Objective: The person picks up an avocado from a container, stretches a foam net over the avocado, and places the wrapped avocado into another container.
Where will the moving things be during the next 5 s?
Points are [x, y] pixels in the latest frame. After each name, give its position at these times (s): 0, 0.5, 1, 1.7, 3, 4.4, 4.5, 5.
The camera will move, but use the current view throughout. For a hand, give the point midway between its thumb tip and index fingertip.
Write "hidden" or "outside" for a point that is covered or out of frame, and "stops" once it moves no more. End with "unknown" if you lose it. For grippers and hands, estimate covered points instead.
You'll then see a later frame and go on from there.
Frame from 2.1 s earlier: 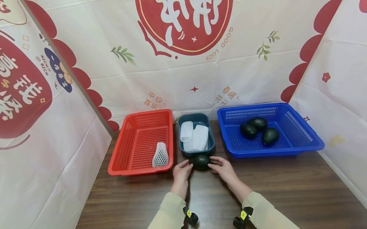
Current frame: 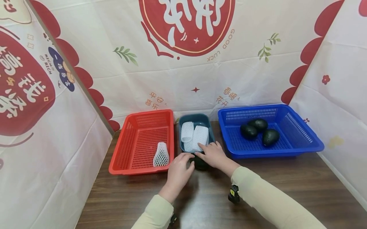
dark green avocado: [201, 163] [201, 163] [201, 163] [201, 163] [204, 163] [216, 150] [217, 149] [212, 152]
white foam net: [201, 137] [195, 135] [192, 140] [197, 158] [193, 158] stops
right hand: [202, 149] [204, 145] [208, 144] [206, 152] [211, 159] [227, 143] [228, 142] [221, 146]

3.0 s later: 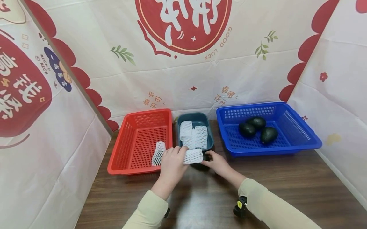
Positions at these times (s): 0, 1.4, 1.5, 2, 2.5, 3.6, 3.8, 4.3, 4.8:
dark green avocado: [202, 162] [214, 149] [215, 147] [209, 151] [202, 153] [197, 157] [197, 156] stops
right hand: [209, 157] [225, 142] [226, 141] [219, 144] [211, 148] [210, 156] [209, 157] [207, 157] [206, 158]

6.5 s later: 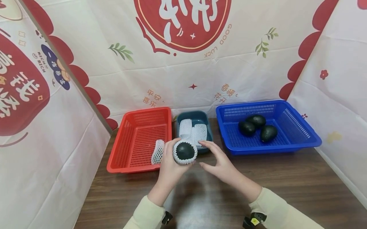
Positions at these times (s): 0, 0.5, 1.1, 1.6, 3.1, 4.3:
dark green avocado: [185, 151] [186, 153] [184, 151] [188, 148] [188, 144] [146, 146]
white foam net: [185, 159] [190, 153] [187, 148] [188, 143] [188, 140] [144, 143]
left hand: [194, 150] [193, 151] [189, 149] [193, 145] [188, 141] [150, 143]
right hand: [204, 152] [203, 153] [209, 145] [199, 154] [199, 150] [171, 165]

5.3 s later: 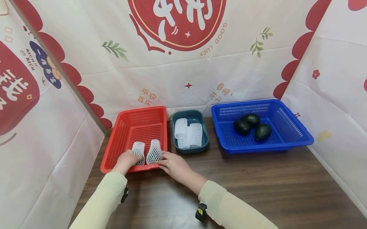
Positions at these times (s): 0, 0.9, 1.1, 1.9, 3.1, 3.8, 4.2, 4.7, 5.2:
left hand: [145, 157] [148, 156] [146, 155] [145, 145] [187, 142] [208, 151] [213, 153] stops
right hand: [164, 165] [163, 165] [164, 165] [168, 163] [236, 136] [261, 131] [265, 133] stops

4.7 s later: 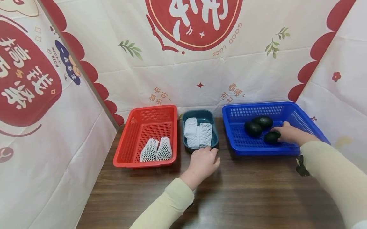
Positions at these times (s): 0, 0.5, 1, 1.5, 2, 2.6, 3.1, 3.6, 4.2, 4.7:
dark green avocado: [272, 137] [272, 137] [272, 138] [273, 138] [266, 129] [239, 142] [224, 152] [214, 157] [206, 159] [204, 158]
left hand: [223, 154] [223, 155] [221, 154] [220, 152] [218, 145] [222, 148] [222, 148] [213, 155] [205, 158] [203, 157]
right hand: [280, 136] [279, 137] [278, 138] [277, 136] [269, 128] [246, 139] [233, 150] [225, 156] [217, 157] [216, 157]

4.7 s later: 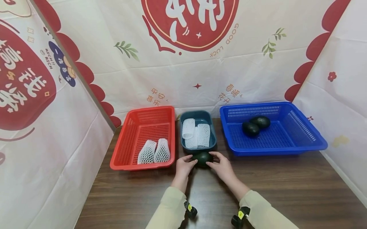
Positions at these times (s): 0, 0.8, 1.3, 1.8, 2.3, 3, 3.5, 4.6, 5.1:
white foam net: [188, 128] [188, 128] [188, 128] [188, 128] [188, 128] [191, 126] [196, 135] [204, 155] [200, 153]
left hand: [201, 158] [201, 155] [202, 151] [202, 150] [196, 148] [194, 148] [193, 146] [206, 150] [201, 148]
right hand: [214, 157] [211, 155] [205, 149] [199, 143] [196, 140] [203, 132] [211, 132] [217, 148] [218, 157]

